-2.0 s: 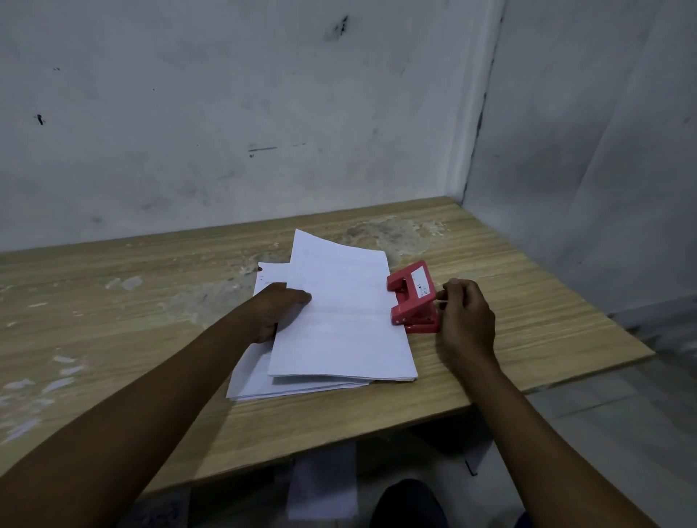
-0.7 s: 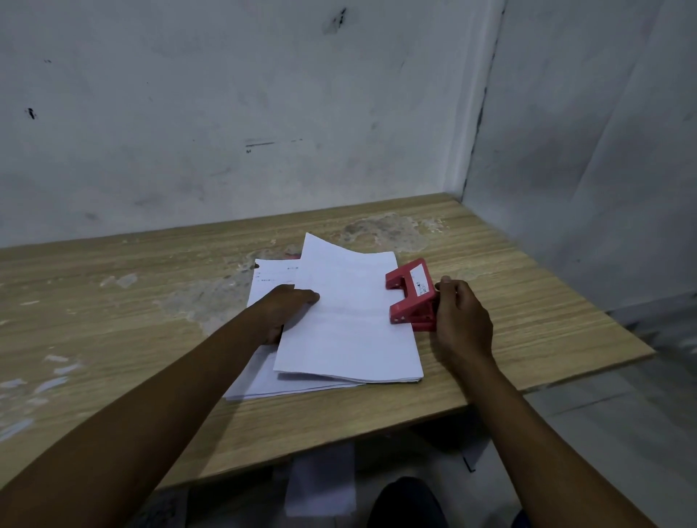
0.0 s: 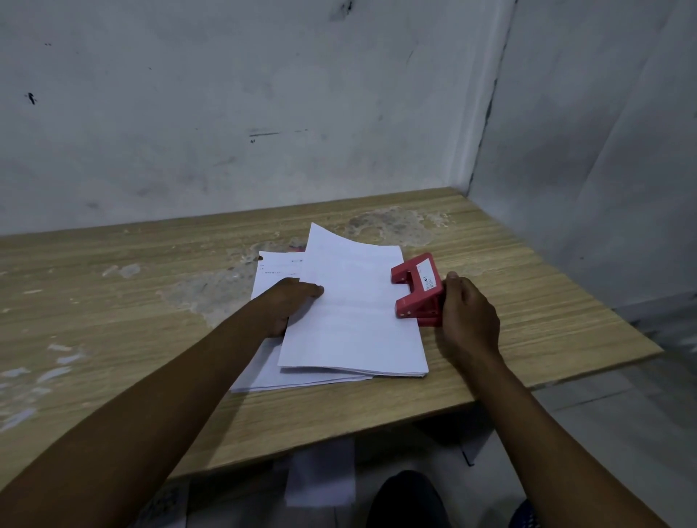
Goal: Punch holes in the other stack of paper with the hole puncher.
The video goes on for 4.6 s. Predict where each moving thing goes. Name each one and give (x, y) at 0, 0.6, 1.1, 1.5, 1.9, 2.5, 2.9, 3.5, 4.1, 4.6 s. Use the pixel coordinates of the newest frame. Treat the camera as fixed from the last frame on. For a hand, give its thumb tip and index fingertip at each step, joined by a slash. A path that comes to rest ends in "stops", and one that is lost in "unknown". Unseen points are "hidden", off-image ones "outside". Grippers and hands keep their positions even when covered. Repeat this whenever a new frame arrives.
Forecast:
red hole puncher: (420, 291) (419, 290) (419, 291) (418, 291) (418, 300) (418, 302) (415, 302) (416, 304) (415, 306) (416, 290)
right hand: (455, 273)/(439, 302) (453, 273)/(436, 300) (454, 274)/(436, 299) (432, 213)/(427, 229) (390, 237)/(406, 241) (399, 246)/(409, 255) (400, 244)/(402, 264) (402, 249)/(405, 256) (399, 264)/(408, 269) (457, 272)/(435, 288)

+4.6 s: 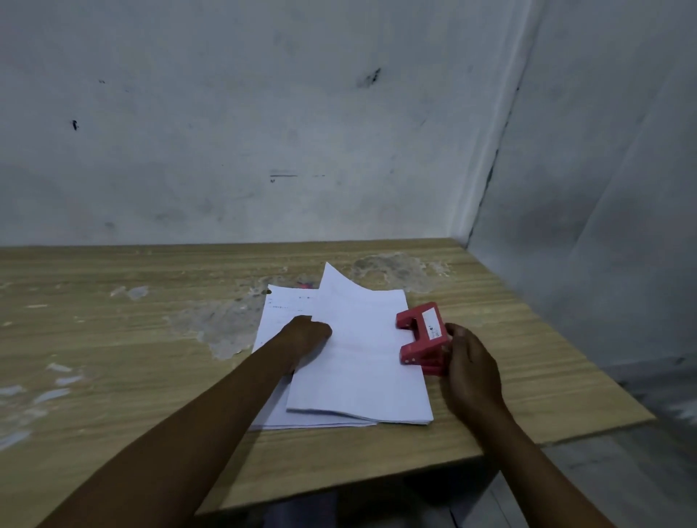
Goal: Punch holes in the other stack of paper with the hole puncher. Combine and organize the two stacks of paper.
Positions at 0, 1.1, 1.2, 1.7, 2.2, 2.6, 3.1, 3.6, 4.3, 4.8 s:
red hole puncher: (425, 339) (415, 349) (407, 351) stops
blank white paper stack: (360, 348) (303, 309) (303, 308) (250, 297) (241, 304) (230, 322) (175, 373) (180, 378) (178, 381) (117, 420)
printed paper stack with blue stamp: (276, 398) (276, 398) (276, 398) (276, 398) (276, 398) (276, 398) (276, 398) (272, 372) (273, 300) (136, 382)
left hand: (332, 333)/(330, 333) (265, 298)/(269, 295) (262, 294)/(267, 291) (200, 284)/(211, 276) (186, 286)/(197, 278) (175, 307)/(187, 299) (125, 368)/(134, 364) (124, 369)/(136, 366) (122, 373)/(140, 377) (95, 339)/(123, 355)
right hand: (463, 324)/(440, 337) (447, 331)/(435, 321) (399, 325)/(392, 317) (319, 318)/(324, 346) (312, 277)/(302, 298) (316, 282)/(311, 294) (325, 366)/(354, 386) (310, 383)/(346, 377) (352, 300)/(362, 278) (247, 370)/(249, 350)

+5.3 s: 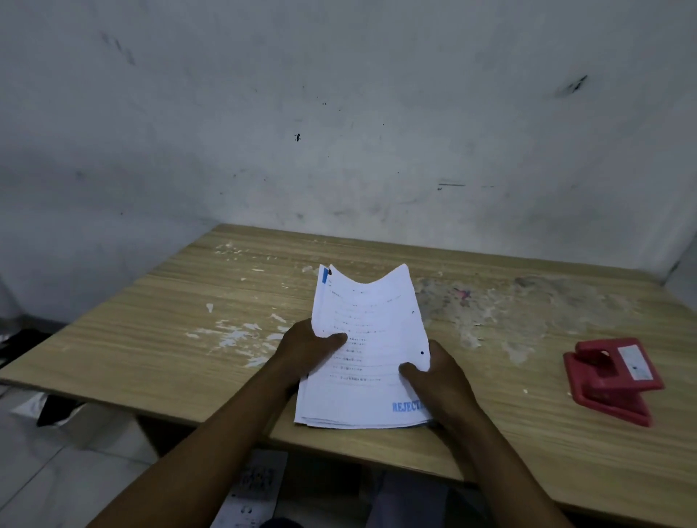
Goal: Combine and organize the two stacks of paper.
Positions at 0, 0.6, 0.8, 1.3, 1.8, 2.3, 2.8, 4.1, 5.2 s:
blank white paper stack: (304, 403) (349, 227) hidden hidden hidden hidden hidden hidden hidden
printed paper stack with blue stamp: (368, 348) (436, 280) (476, 276) (530, 293) (528, 306) (509, 301) (449, 327) (474, 303) (455, 333)
left hand: (345, 333)/(338, 327) (384, 278)/(372, 261) (397, 269)/(390, 250) (406, 287)/(393, 269) (399, 288)/(396, 276) (392, 301)/(390, 288) (373, 327)/(370, 317) (367, 254)/(364, 231) (344, 315)/(340, 298)
right hand: (406, 361)/(409, 344) (470, 289)/(471, 278) (495, 276)/(491, 263) (509, 295)/(510, 288) (502, 306)/(501, 292) (486, 325)/(487, 309) (465, 359)/(466, 336) (512, 292)/(506, 276) (501, 352)/(493, 336)

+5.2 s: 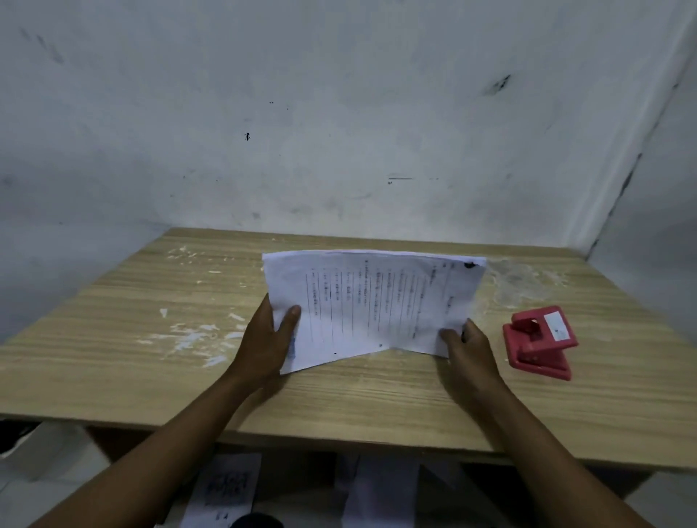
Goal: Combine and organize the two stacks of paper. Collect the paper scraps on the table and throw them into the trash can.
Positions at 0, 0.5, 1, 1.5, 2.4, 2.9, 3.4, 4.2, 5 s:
printed paper stack with blue stamp: (371, 304) (368, 296) (384, 307) (374, 320) (370, 274) (368, 262) (368, 263) (367, 263) (372, 266)
left hand: (297, 307)/(293, 291) (304, 308)/(294, 293) (313, 321)/(321, 318) (308, 339)/(321, 345) (328, 287)/(326, 280) (329, 273)/(328, 266) (347, 289)/(328, 266) (351, 292)/(327, 265) (438, 354)/(433, 321)
right hand: (444, 329)/(437, 315) (436, 313)/(443, 310) (414, 332)/(408, 315) (414, 345)/(407, 348) (406, 290)/(409, 280) (401, 277)/(403, 271) (388, 287)/(405, 274) (384, 294)/(405, 275) (459, 315)/(459, 295)

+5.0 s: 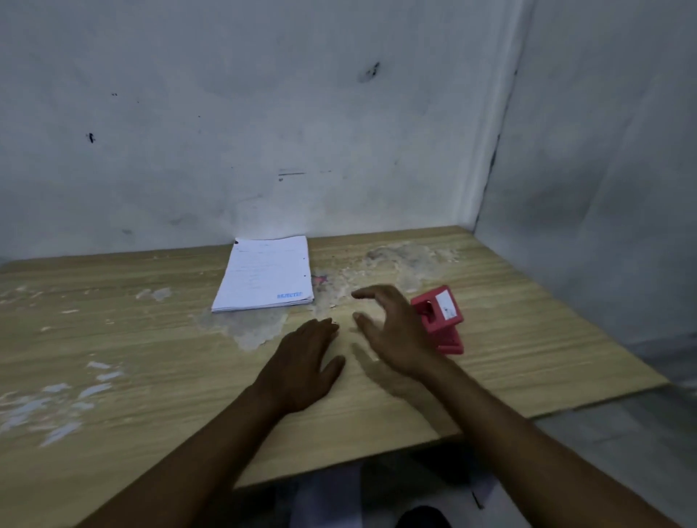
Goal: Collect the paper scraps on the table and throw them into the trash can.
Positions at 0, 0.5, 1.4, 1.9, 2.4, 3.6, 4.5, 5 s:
red hole puncher: (439, 319) (434, 325) (477, 311) (486, 313) (487, 324) (502, 317) stops
small white paper scraps: hidden hidden (430, 348) (430, 348) (430, 348) (430, 348) (471, 371) (469, 372)
left hand: (342, 357)/(335, 323) (382, 335)/(377, 316) (373, 315)/(381, 327) (374, 316)/(382, 329) (373, 316)/(381, 328) (377, 357)/(377, 362) (443, 345)/(450, 340) (412, 344)/(410, 342)
right hand: (354, 314)/(353, 293) (426, 346)/(421, 283) (484, 299)/(464, 294) (485, 312)/(476, 286) (470, 338)/(478, 287) (466, 312)/(456, 302) (502, 335)/(460, 316) (497, 331)/(460, 318)

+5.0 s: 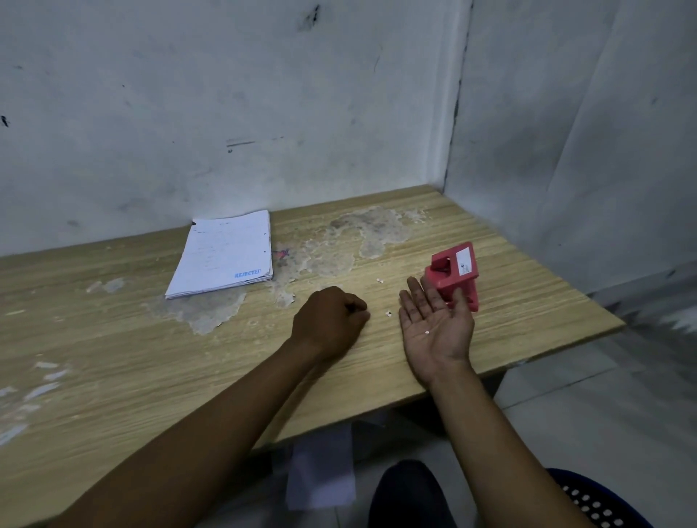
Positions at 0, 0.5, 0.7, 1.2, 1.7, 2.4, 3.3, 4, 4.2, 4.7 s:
small white paper scraps: (427, 332) (426, 332) (427, 331) (429, 326) (430, 329) (426, 329) (419, 313) stops
left hand: (368, 310)/(367, 308) (373, 308)/(373, 319) (420, 315)/(418, 317) (379, 292)/(390, 292) (393, 308)/(390, 303) (387, 294)/(387, 300) (363, 285)/(369, 286) (384, 271)/(378, 273) (382, 273)/(381, 277) (378, 264)/(381, 270)
right hand: (452, 289)/(416, 279) (451, 291)/(415, 281) (458, 288)/(415, 282) (463, 291)/(420, 280) (464, 290)/(422, 280) (459, 291)/(416, 279) (429, 290)/(405, 278) (432, 286)/(415, 279) (432, 284)/(414, 278) (436, 281)/(414, 277)

